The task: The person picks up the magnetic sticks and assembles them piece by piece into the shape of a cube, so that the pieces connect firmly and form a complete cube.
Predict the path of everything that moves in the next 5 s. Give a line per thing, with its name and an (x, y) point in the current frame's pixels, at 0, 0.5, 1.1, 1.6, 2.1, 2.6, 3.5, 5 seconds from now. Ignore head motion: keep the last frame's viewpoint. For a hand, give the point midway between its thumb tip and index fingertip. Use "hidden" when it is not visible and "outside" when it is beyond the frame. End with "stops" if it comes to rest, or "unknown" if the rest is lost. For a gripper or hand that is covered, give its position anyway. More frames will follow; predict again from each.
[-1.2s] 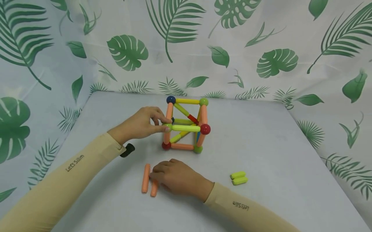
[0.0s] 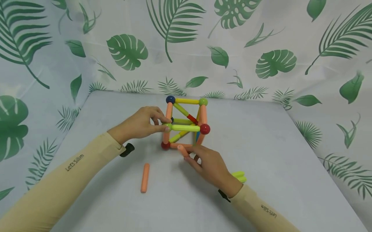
long orange magnetic stick: (185, 153) (181, 140) (177, 136) stops
short lime green magnetic stick: (238, 174) (238, 174) (238, 174) (237, 174) (237, 174) (226, 169) (190, 146) (198, 158)
right hand: (190, 154) (190, 145) (187, 139) (211, 158) (243, 172) (232, 170) (199, 150) (207, 156)

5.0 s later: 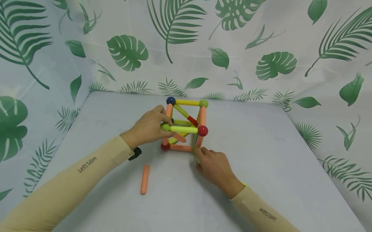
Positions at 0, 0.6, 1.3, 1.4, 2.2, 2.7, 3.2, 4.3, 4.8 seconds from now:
short lime green magnetic stick: (198, 160) (205, 156) (189, 155) (188, 151) (191, 144) (197, 148) stops
short lime green magnetic stick: (242, 182) (242, 182) (242, 182) (242, 182) (242, 182) hidden hidden (241, 180) (209, 116)
right hand: (207, 158) (214, 157) (194, 156) (194, 152) (198, 143) (209, 154) (208, 150) (245, 181) (214, 122)

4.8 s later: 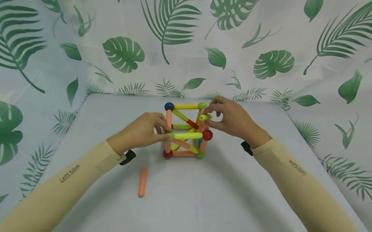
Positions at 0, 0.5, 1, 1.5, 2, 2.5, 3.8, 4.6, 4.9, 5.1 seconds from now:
long orange magnetic stick: (142, 182) (142, 182) (142, 182) (142, 182) (143, 184) (151, 200) (187, 116) (182, 123) stops
short lime green magnetic stick: (205, 117) (193, 113) (195, 114) stops
left hand: (178, 138) (177, 136) (177, 136) (178, 134) (178, 134) (178, 134) (177, 133) (177, 134) (178, 132) (181, 129)
right hand: (211, 122) (197, 116) (200, 116) (166, 184) (149, 186) (161, 194) (189, 117) (190, 124) stops

